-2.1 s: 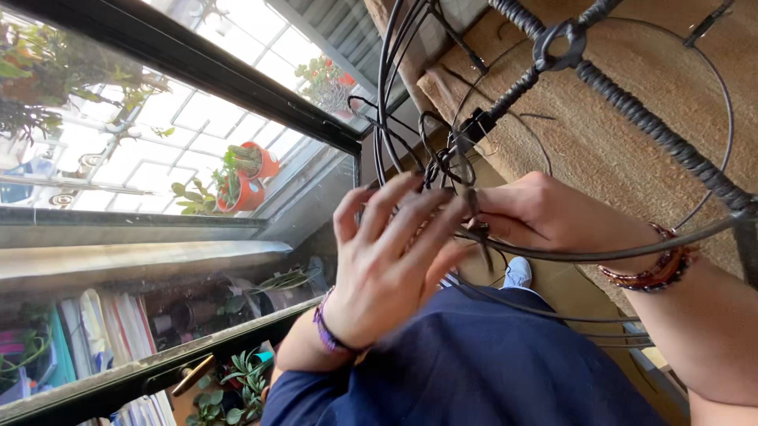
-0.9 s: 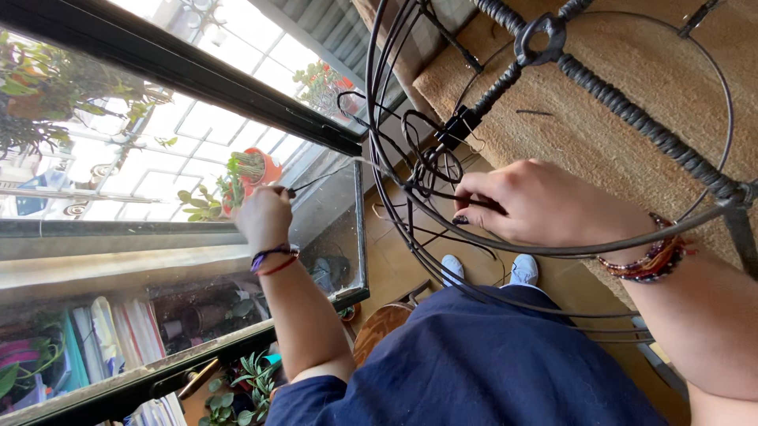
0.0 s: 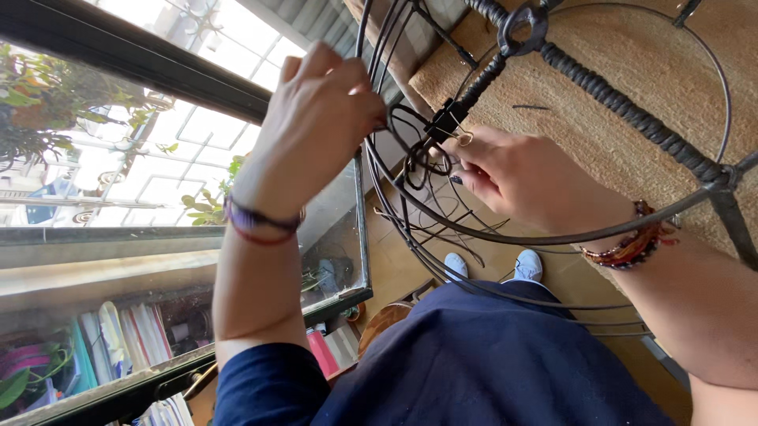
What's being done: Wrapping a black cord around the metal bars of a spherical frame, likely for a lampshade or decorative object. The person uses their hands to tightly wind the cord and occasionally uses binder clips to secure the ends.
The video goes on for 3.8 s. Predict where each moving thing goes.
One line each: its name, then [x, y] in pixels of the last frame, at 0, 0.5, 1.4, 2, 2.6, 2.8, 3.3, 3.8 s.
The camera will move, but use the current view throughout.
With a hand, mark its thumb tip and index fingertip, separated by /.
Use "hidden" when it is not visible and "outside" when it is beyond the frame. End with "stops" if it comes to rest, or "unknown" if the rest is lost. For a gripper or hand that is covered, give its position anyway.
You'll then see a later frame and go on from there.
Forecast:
black cord: [415, 160] [415, 160] [421, 184] [433, 198] [412, 168] [414, 165] [413, 200] [409, 134]
left hand: [381, 124]/[380, 117] [427, 135]/[418, 133] [393, 175]/[411, 169] [424, 207]/[423, 185] [336, 181]/[309, 129] [374, 188]/[336, 189] [360, 184]/[376, 173] [433, 240]/[445, 190]
right hand: [463, 176]/[449, 155] [463, 190]/[428, 159] [476, 208]/[464, 206] [461, 216]/[452, 201] [475, 199]/[432, 173] [481, 207]/[420, 174] [454, 219]/[422, 185] [460, 220]/[463, 215]

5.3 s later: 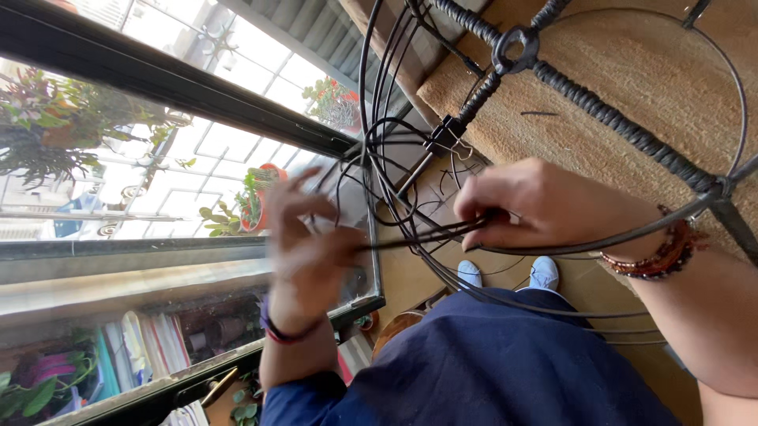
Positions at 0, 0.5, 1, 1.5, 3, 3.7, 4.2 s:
black cord: [415, 234] [430, 192] [421, 204] [397, 237] [423, 213] [376, 221] [391, 221]
left hand: [359, 229]/[356, 233] [452, 263]/[441, 214] [256, 214]/[319, 217] [316, 262]/[332, 243] [439, 264]/[409, 250] [216, 227]/[257, 241] [290, 202]/[307, 224]
right hand: [465, 242]/[462, 222] [449, 224]/[466, 226] [501, 221]/[483, 209] [479, 246]/[474, 229] [478, 237]/[490, 246] [489, 225]/[492, 229] [487, 223]/[494, 231]

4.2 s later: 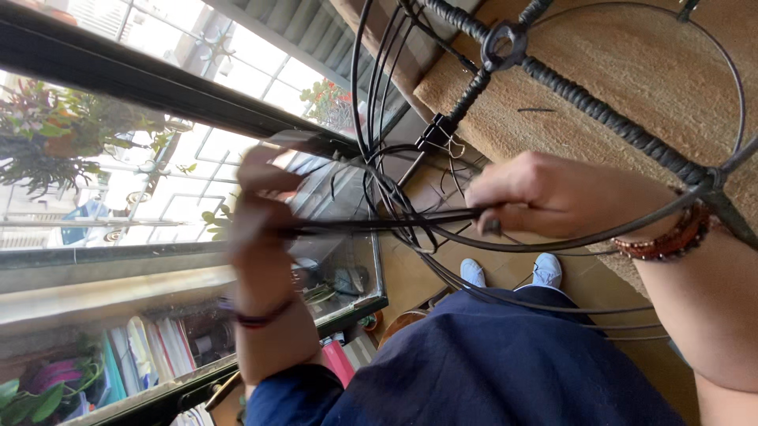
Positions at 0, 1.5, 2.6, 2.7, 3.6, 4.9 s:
black cord: [385, 222] [426, 215] [445, 214] [448, 220] [408, 225] [399, 229]
left hand: [284, 206]/[302, 228] [415, 262]/[420, 185] [354, 212]/[384, 189] [412, 213]/[412, 207] [373, 271]/[352, 192] [348, 237]/[332, 171]

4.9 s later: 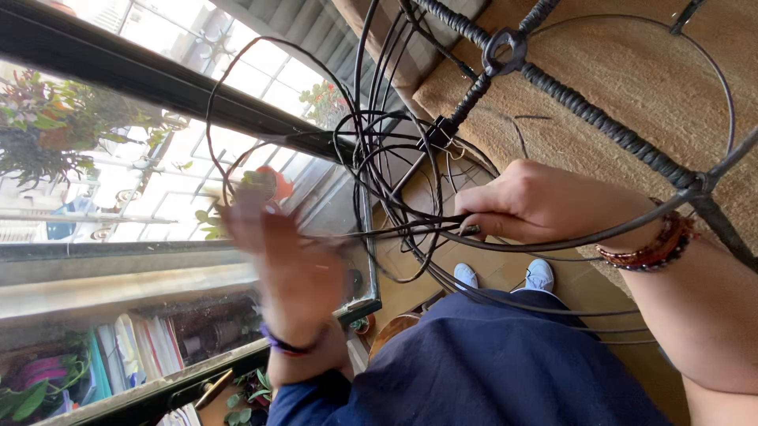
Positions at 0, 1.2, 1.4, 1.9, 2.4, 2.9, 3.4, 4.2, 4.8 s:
black cord: [397, 227] [383, 133] [382, 197] [392, 209] [383, 212] [418, 223] [383, 211] [408, 154] [384, 202]
left hand: [347, 233]/[332, 169] [452, 225]/[452, 197] [276, 189]/[288, 188] [320, 200]/[326, 204] [309, 222]/[275, 202] [422, 398]/[402, 217] [230, 209]/[254, 203] [456, 278]/[426, 231] [296, 226]/[298, 240]
right hand: [470, 228]/[476, 231] [470, 225]/[476, 223] [469, 222]/[461, 216] [473, 222]/[462, 217] [476, 220]/[468, 220] [465, 231]/[455, 227] [463, 216]/[458, 214] [461, 223]/[454, 228] [463, 202]/[454, 221]

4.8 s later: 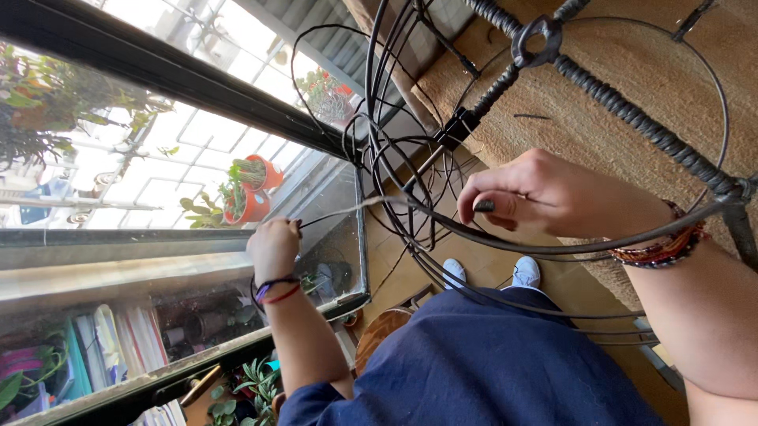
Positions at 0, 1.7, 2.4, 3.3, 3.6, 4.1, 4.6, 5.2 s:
black cord: [385, 199] [402, 147] [420, 165] [428, 151] [422, 155] [426, 154] [444, 135] [438, 160]
black binder clip: [456, 129] [460, 133] [456, 142] [481, 37] [461, 30] [454, 4] [435, 9] [435, 9]
left hand: [290, 221]/[292, 234] outside [426, 143]/[438, 146] [408, 152]/[425, 148] [403, 155]/[420, 151] [409, 150]/[421, 148] [434, 107]/[401, 113] [426, 140]/[426, 131]
right hand: [476, 205]/[463, 223] [452, 168]/[437, 153] [481, 165]/[463, 151] [500, 56]/[510, 44] [476, 41]/[494, 27] [448, 58]/[470, 5] [457, 157]/[443, 139] [461, 189]/[440, 196]

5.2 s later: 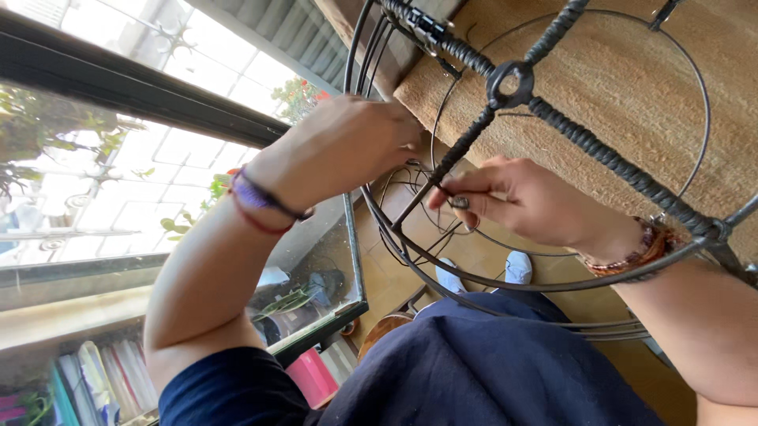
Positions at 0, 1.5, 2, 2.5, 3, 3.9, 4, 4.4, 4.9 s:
black cord: [429, 175] [392, 172] [404, 197] [463, 233] [443, 238] [398, 199] [406, 195] [395, 208] [382, 204]
left hand: [416, 156]/[414, 146] [365, 153]/[320, 145] [412, 147]/[367, 142] [457, 215]/[450, 197] [434, 258]/[376, 246] [375, 285]/[336, 295] [365, 261]/[378, 259] [330, 207]/[355, 215] [367, 171]/[349, 176]
right hand: [454, 203]/[433, 210] [441, 167]/[432, 123] [429, 184]/[418, 165] [475, 251]/[469, 253] [480, 243]/[481, 263] [435, 177]/[425, 174] [455, 164]/[441, 157] [395, 192]/[389, 182] [425, 252]/[414, 249]

